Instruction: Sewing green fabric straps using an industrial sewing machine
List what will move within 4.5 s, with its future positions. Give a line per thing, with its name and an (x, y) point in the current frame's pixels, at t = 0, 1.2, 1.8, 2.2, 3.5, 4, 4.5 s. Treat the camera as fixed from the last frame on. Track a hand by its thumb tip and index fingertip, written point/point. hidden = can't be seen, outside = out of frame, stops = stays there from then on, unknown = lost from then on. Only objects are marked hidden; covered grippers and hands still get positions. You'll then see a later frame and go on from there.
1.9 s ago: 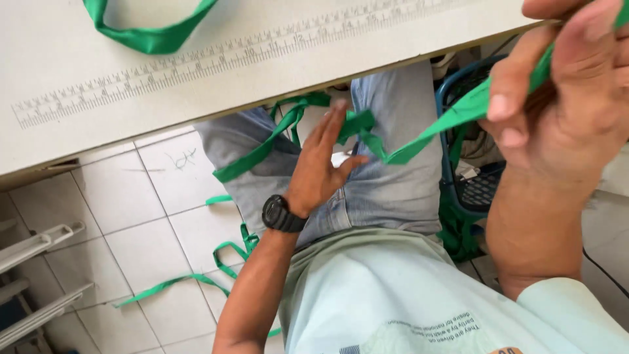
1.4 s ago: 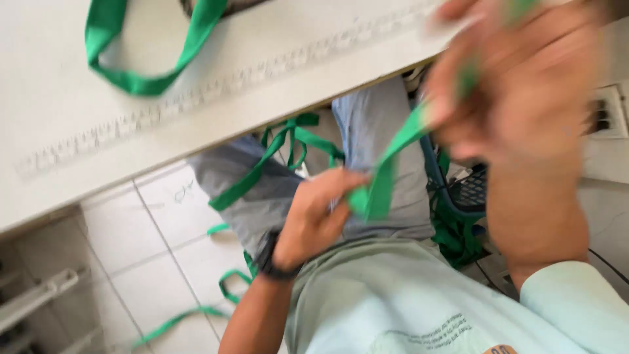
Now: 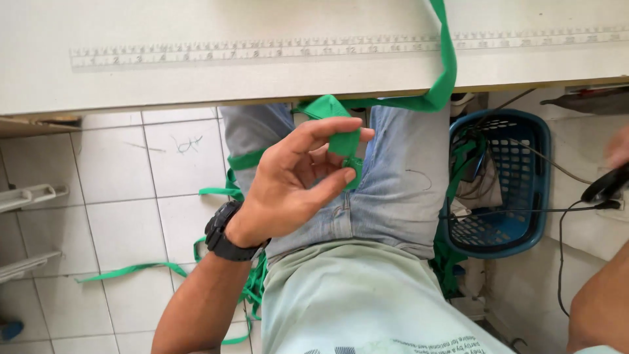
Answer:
black tailor scissors: (607, 185) (533, 99) outside outside stops
green fabric strap: (383, 102) (382, 86) (390, 52) (361, 100) (365, 97) (363, 105) (373, 85)
left hand: (354, 174)/(358, 127) (259, 247)/(253, 256) outside (360, 239)/(359, 226) outside (343, 178)/(316, 145) (333, 159)/(333, 156)
right hand: outside/(587, 159) (540, 107)/(545, 76) outside (411, 197)/(395, 176) (376, 142)/(364, 143) (361, 158)/(360, 144) (389, 128)/(391, 121)

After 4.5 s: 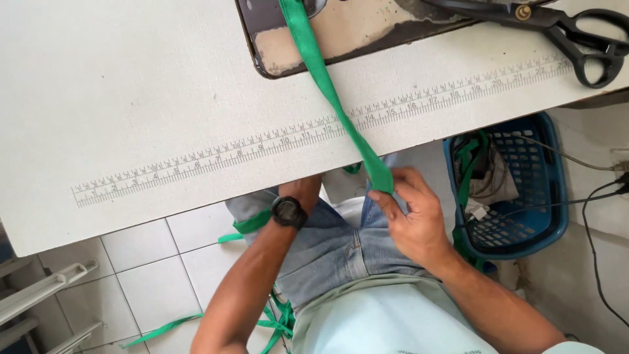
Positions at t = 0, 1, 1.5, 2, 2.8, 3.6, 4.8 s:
green fabric strap: (354, 133) (342, 138) (335, 138) (333, 139) (327, 133) (325, 135) (322, 131)
left hand: (330, 213)/(329, 209) (330, 105)/(310, 28) (325, 141)/(329, 49) (322, 139)/(330, 56) (319, 136)/(323, 49) stops
right hand: (373, 193)/(373, 185) (358, 231)/(346, 234) (366, 246)/(361, 250) (357, 257)/(346, 252) (339, 253)/(326, 240) (335, 248)/(322, 236) (329, 245)/(320, 236)

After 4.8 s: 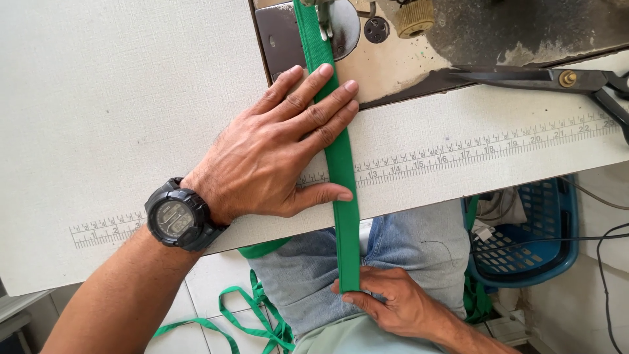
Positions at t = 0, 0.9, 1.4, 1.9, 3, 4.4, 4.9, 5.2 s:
green fabric strap: (340, 167) (340, 167) (342, 166) (342, 166) (341, 166) (341, 163) (340, 153) (336, 145)
right hand: (346, 298)/(335, 286) (345, 294)/(335, 285) (350, 291)/(339, 282) (351, 288)/(340, 278) (349, 290)/(336, 281) (354, 259)/(348, 267) (349, 252)/(337, 248) (356, 250)/(348, 237)

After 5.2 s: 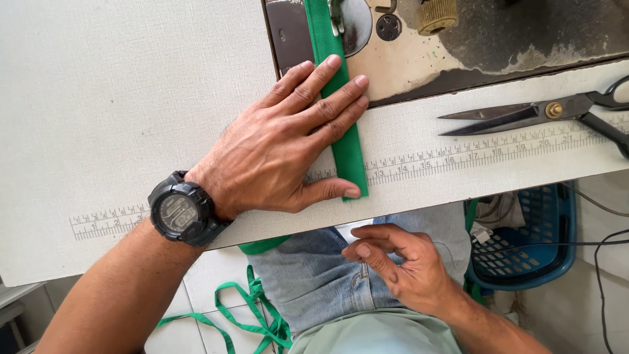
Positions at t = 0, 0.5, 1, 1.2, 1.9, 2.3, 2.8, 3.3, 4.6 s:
black tailor scissors: (553, 110) (553, 110) (553, 110) (553, 110) (565, 79) (592, 17) (626, 12) outside outside
green fabric strap: (344, 143) (329, 73) (322, 36) (320, 16) (319, 25) (318, 19) (316, 7) stops
left hand: (356, 200)/(368, 99) (359, 197)/(371, 99) (357, 188)/(369, 97) (356, 166)/(369, 74) (335, 124)/(332, 67) (334, 112)/(329, 60) (336, 91)/(325, 42) (317, 69)/outside outside
right hand: (359, 250)/(351, 236) (367, 252)/(360, 237) (432, 252)/(426, 226) (524, 224)/(523, 202) (581, 84)/(553, 52) (610, 33)/outside (628, 40)/outside (609, 104)/outside (400, 272)/(395, 244)

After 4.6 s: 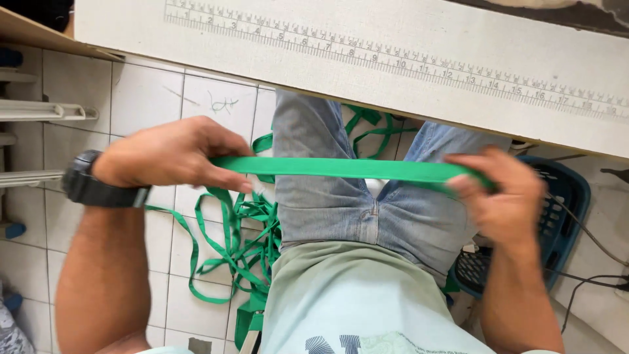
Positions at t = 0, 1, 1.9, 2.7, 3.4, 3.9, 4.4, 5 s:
black tailor scissors: outside outside outside outside outside (550, 223) (623, 147) outside
green fabric strap: (344, 168) (368, 153) (208, 171) (375, 177) (417, 176) (452, 188) (445, 161) (476, 170)
left hand: (252, 191)/(241, 189) (120, 131)/(115, 122) (38, 248)/(39, 242) (349, 270)/(361, 246) (422, 188)/(457, 123) (455, 220)/(493, 151) (448, 220)/(466, 155) (476, 287)/(491, 299)
right hand: (450, 179)/(448, 161) (552, 187)/(529, 140) (333, 219)/(321, 154) outside (626, 269)/outside (476, 202)/(508, 185) (604, 136)/(612, 107) (570, 171)/(612, 93)

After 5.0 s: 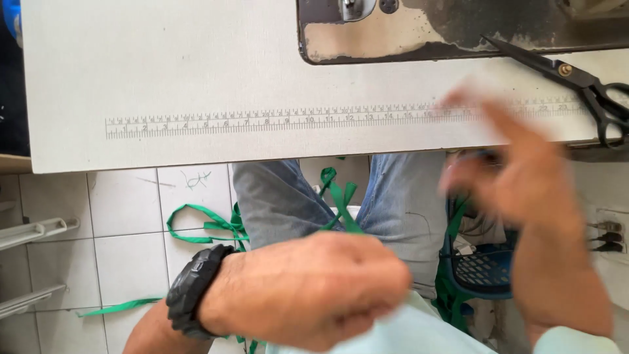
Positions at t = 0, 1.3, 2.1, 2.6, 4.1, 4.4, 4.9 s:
green fabric strap: (342, 205) (348, 99) (345, 99) (351, 98) (346, 117) stops
left hand: (368, 301)/(372, 309) (350, 24)/outside (349, 24)/outside (351, 23)/outside (344, 128)/(365, 54) stops
right hand: (444, 177)/(450, 111) (349, 196)/(341, 191) (348, 195)/(339, 188) (345, 200)/(337, 202) (338, 243)/(326, 233) (337, 240)/(327, 231) (335, 238)/(325, 230)

